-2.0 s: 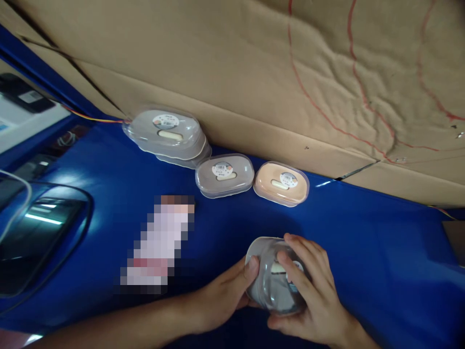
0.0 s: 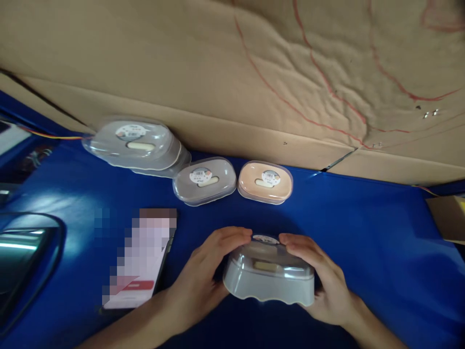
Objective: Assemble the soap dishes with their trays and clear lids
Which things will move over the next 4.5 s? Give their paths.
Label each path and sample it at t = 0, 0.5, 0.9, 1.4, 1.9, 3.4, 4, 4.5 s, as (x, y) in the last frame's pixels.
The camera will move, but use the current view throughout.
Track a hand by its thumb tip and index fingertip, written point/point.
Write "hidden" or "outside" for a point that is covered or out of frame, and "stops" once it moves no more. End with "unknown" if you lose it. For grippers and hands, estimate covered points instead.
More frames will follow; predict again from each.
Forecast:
grey soap dish with clear lid: (269, 271) (314, 221) (322, 192) stops
clear lid with sticker: (204, 178) (204, 178) (209, 179) (245, 233) (261, 248) (220, 200) stops
grey slotted soap tray: (206, 184) (206, 184) (210, 185) (244, 238) (260, 256) (260, 265) (246, 236) (244, 234)
cream soap dish base: hidden hidden hidden hidden hidden (270, 306) (267, 296) (259, 295)
left hand: (238, 267)/(249, 240) (236, 248)/(251, 221) (207, 198)/(198, 167) (229, 252)/(241, 219) (253, 276)/(254, 226) (256, 292)/(262, 246) (244, 254)/(249, 232) (238, 246)/(240, 223)
right hand: (288, 283)/(285, 250) (336, 236)/(329, 217) (333, 216)/(332, 199) (298, 248)/(297, 220) (275, 285)/(276, 230) (294, 284)/(281, 238) (296, 306)/(286, 309) (288, 307)/(275, 303)

